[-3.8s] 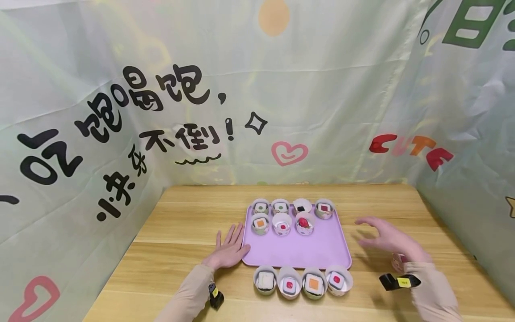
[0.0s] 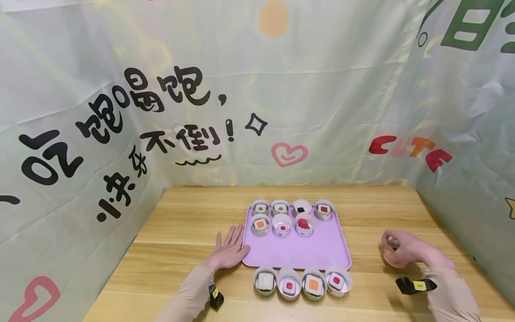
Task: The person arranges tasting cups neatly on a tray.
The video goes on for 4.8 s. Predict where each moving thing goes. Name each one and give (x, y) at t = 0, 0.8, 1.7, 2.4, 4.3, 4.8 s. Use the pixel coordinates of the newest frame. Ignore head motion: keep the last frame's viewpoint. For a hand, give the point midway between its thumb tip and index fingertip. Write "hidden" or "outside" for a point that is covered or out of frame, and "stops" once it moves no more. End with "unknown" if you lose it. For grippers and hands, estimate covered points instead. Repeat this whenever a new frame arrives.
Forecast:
tasting cup with dark red square sushi: (393, 245) (386, 240) (370, 235) (358, 230) (334, 224) (332, 225)
right hand: (396, 257) (382, 249) (365, 235) (354, 231) (332, 224) (331, 225)

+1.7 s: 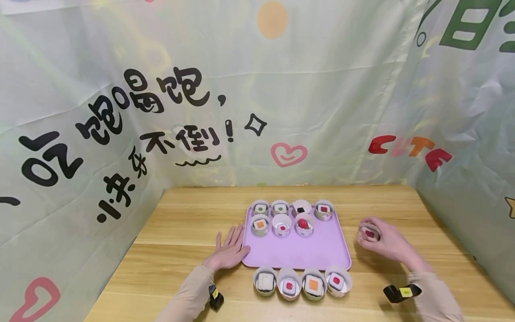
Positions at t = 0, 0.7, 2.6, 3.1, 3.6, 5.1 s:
tasting cup with dark red square sushi: (369, 234) (358, 229) (334, 224) (332, 225) stops
right hand: (365, 235) (354, 230) (332, 224) (331, 225) (330, 228) (331, 223)

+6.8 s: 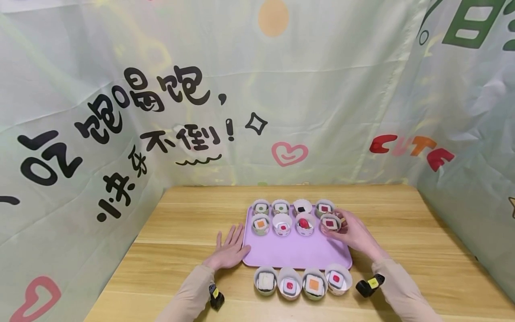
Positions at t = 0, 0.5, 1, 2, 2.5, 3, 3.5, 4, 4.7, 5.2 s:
right hand: (335, 223) (344, 228) (345, 234) stops

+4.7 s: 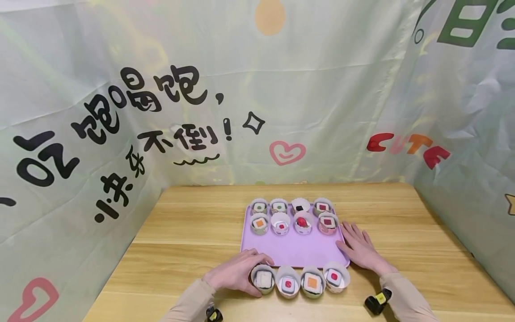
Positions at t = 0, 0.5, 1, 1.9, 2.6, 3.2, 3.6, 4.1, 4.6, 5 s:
tasting cup with white square sushi: (262, 278) (260, 272) (256, 259) (257, 246) (258, 243) stops
left hand: (271, 284) (268, 278) (266, 264) (263, 246) (262, 240) (262, 238) (262, 239) (262, 239) (264, 235) (273, 241)

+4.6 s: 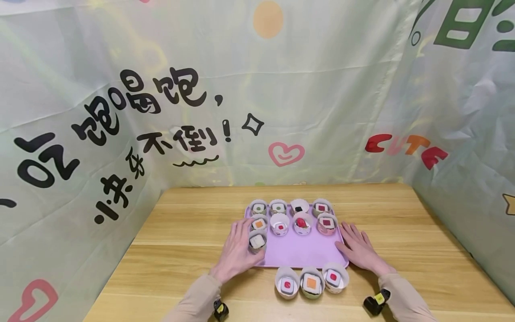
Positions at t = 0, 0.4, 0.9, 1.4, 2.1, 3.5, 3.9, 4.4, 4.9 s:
tasting cup with bright red dot sushi: (286, 284) (286, 284) (286, 284) (286, 284) (286, 284) (282, 274) (281, 264) (282, 256) (283, 249)
left hand: (263, 235) (272, 241) (285, 258) (291, 273) (295, 284) (292, 275) (291, 266) (291, 256) (291, 249)

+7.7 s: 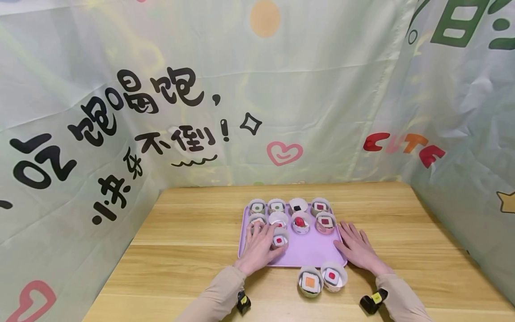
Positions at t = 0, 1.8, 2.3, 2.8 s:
left hand: (287, 237) (296, 248) (307, 267) (310, 282)

